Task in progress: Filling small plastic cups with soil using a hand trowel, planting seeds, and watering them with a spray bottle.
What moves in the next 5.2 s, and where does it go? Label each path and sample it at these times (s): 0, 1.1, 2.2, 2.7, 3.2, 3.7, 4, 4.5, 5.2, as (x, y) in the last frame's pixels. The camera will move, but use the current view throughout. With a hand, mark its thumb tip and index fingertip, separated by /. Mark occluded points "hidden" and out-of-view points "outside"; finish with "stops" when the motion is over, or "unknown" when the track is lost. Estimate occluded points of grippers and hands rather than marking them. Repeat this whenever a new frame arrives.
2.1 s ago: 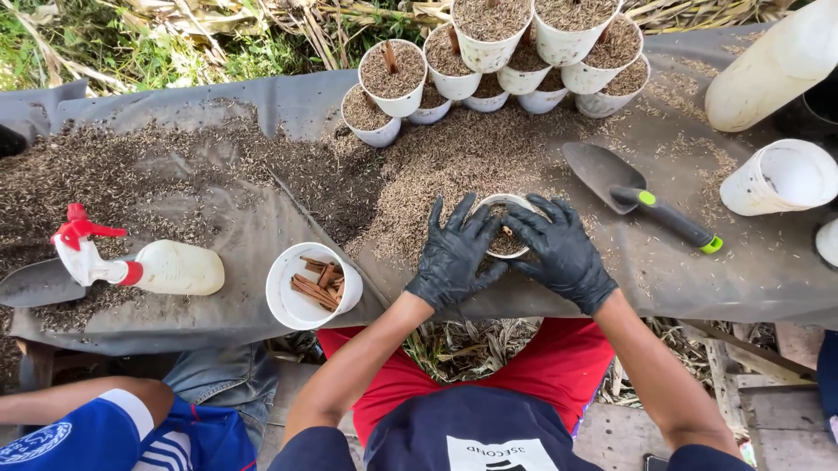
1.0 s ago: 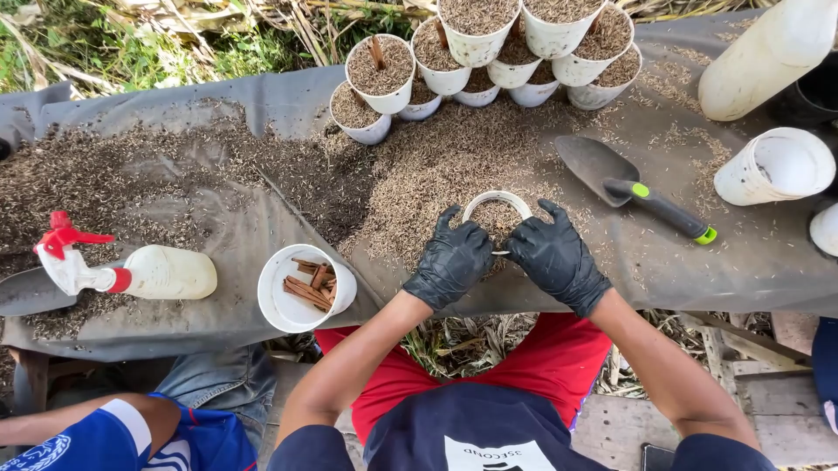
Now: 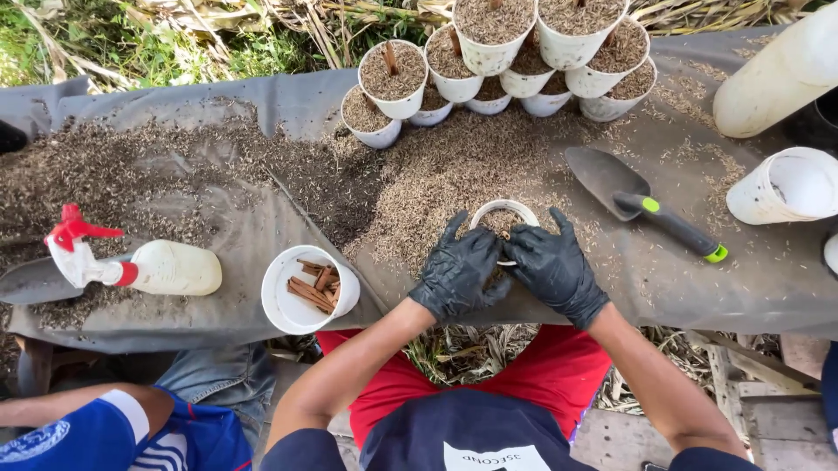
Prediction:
hand trowel with grey and green handle: (640, 203) (640, 203) (611, 182) (566, 184) (625, 182) (602, 196) (593, 194) (593, 191) (600, 194)
left hand: (506, 282)/(499, 244) (495, 267)/(484, 227) (449, 193)/(447, 162) (474, 191)/(472, 154) (506, 265)/(492, 199) (520, 260)/(483, 192) (506, 259)/(489, 197) stops
right hand: (504, 268)/(506, 248) (518, 271)/(523, 225) (633, 183)/(627, 173) (585, 194)/(590, 180) (653, 189)/(642, 167) (637, 190)/(615, 177) (649, 178)/(603, 179) (639, 179)/(606, 173) (636, 184)/(615, 174)

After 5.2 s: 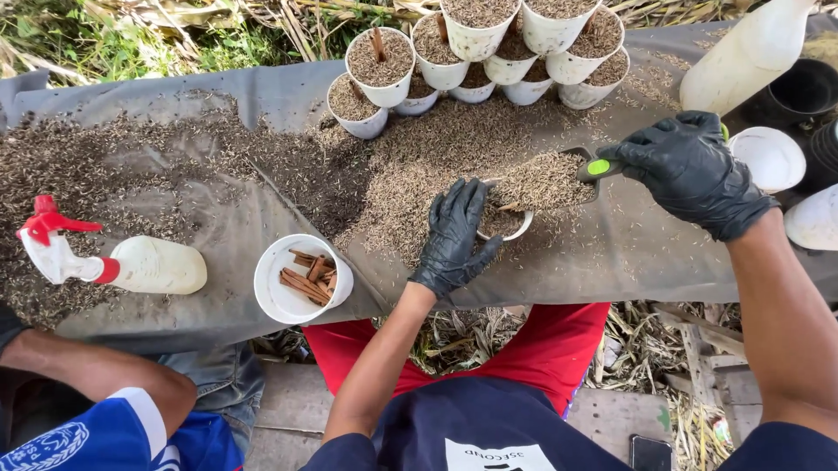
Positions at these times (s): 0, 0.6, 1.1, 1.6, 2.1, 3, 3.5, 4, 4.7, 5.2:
hand trowel with grey and green handle: (589, 170) (588, 170) (584, 173) (589, 167) (598, 166) (599, 172) (599, 165) (612, 168) (610, 165) (605, 164)
right hand: (622, 159)/(602, 151) (624, 157)/(600, 153) (634, 158)/(599, 155) (641, 156)/(602, 150) (646, 155)/(611, 151) (651, 158)/(614, 152) (657, 154)/(613, 144) (672, 166)/(634, 150) (665, 159)/(631, 146) (653, 153)/(616, 153)

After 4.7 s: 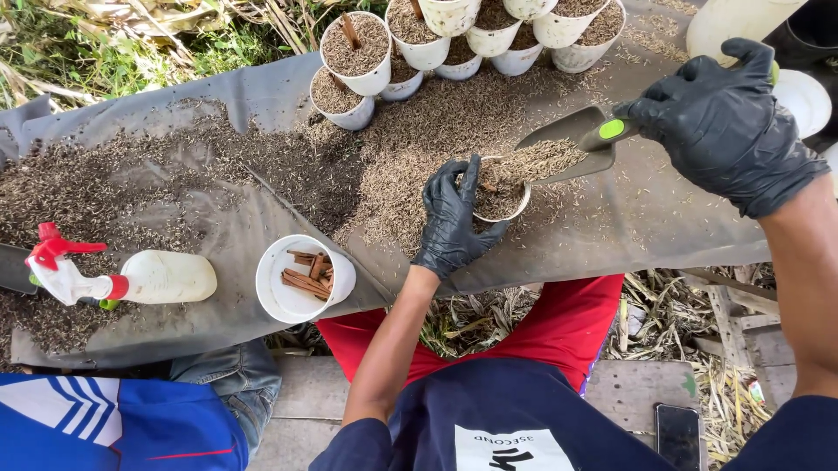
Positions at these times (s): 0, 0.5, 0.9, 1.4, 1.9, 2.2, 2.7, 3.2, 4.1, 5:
hand trowel with grey and green handle: (604, 132) (597, 132) (602, 142) (609, 129) (553, 116) (536, 130) (608, 144) (611, 150) (591, 158) (591, 178)
left hand: (506, 220)/(473, 156) (509, 224)/(468, 155) (507, 225)/(467, 157) (515, 218)/(469, 153) (452, 153)/(424, 126) (424, 151)/(421, 117) (504, 226)/(468, 151) (513, 224)/(478, 154) (507, 224)/(479, 161) (503, 220)/(479, 163)
right hand: (663, 119)/(624, 109) (649, 115)/(608, 119) (656, 123)/(625, 123) (651, 102)/(633, 110) (575, 116)/(564, 111) (557, 130)/(553, 120) (638, 143)/(630, 124) (643, 144)/(631, 134) (650, 157)/(612, 145) (639, 172)/(612, 162)

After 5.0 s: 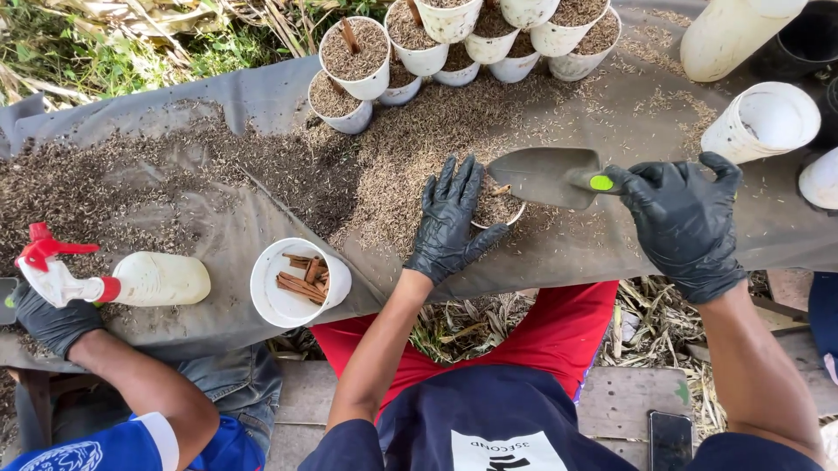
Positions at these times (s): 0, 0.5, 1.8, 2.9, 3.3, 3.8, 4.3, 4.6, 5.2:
hand trowel with grey and green handle: (592, 182) (607, 166) stops
left hand: (504, 223)/(481, 165) (509, 221)/(490, 162) (516, 232)/(496, 149) (512, 228)/(499, 156) (510, 234)/(496, 166) (510, 231)/(479, 162) stops
right hand: (639, 177)/(612, 166) (629, 177)/(629, 158) (514, 235)/(516, 175) (510, 219)/(506, 153) (485, 238)/(494, 176) (497, 211)/(504, 167) (496, 197)/(511, 189) (496, 191)/(507, 188) (489, 194)/(494, 178)

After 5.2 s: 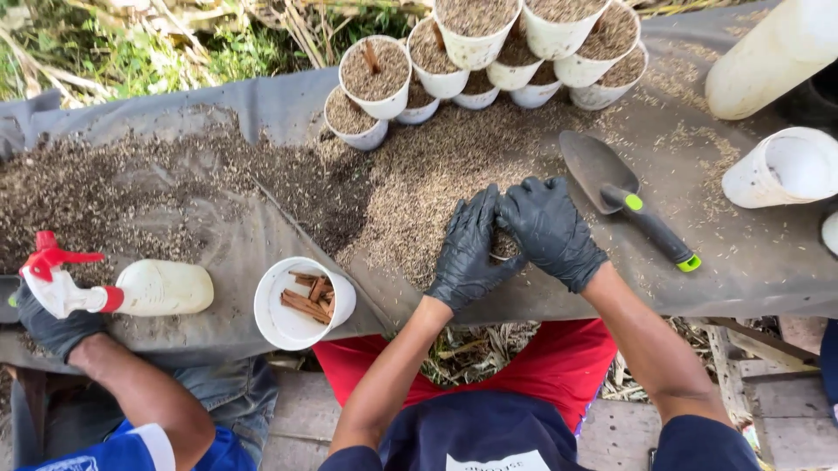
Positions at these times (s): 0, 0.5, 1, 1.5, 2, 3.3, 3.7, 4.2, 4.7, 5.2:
left hand: (529, 260)/(497, 189) (526, 266)/(510, 204) (516, 265)/(503, 206) (518, 276)/(511, 233) (521, 269)/(492, 197) (515, 262)/(513, 204) (518, 259)/(504, 189) (507, 270)/(502, 204) (509, 269)/(509, 208) (503, 279)/(506, 206)
right hand: (502, 225)/(508, 209) (506, 274)/(511, 215) (496, 272)/(504, 218) (513, 266)/(511, 238) (526, 254)/(529, 190) (509, 269)/(511, 206) (522, 258)/(514, 192) (511, 268)/(518, 211) (503, 263)/(503, 206) (495, 264)/(505, 213)

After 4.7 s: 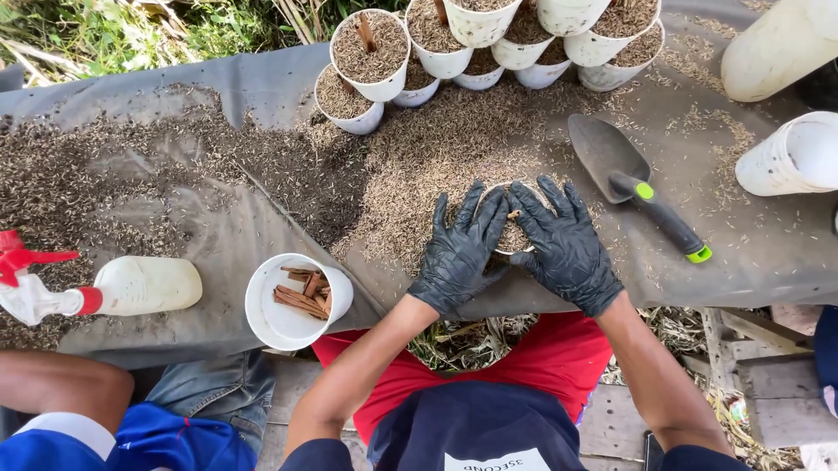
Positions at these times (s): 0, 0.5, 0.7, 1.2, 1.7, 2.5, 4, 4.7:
left hand: (510, 265)/(511, 202) (504, 276)/(509, 201) (512, 279)/(500, 208) (500, 281)/(513, 239) (519, 262)/(507, 195) (519, 262)/(503, 192) (523, 276)/(520, 228) (500, 272)/(510, 235)
right hand: (505, 260)/(506, 200) (497, 261)/(507, 207) (504, 266)/(514, 207) (515, 257)/(512, 240) (506, 253)/(512, 188) (510, 256)/(517, 199) (513, 245)/(506, 192) (510, 269)/(509, 227)

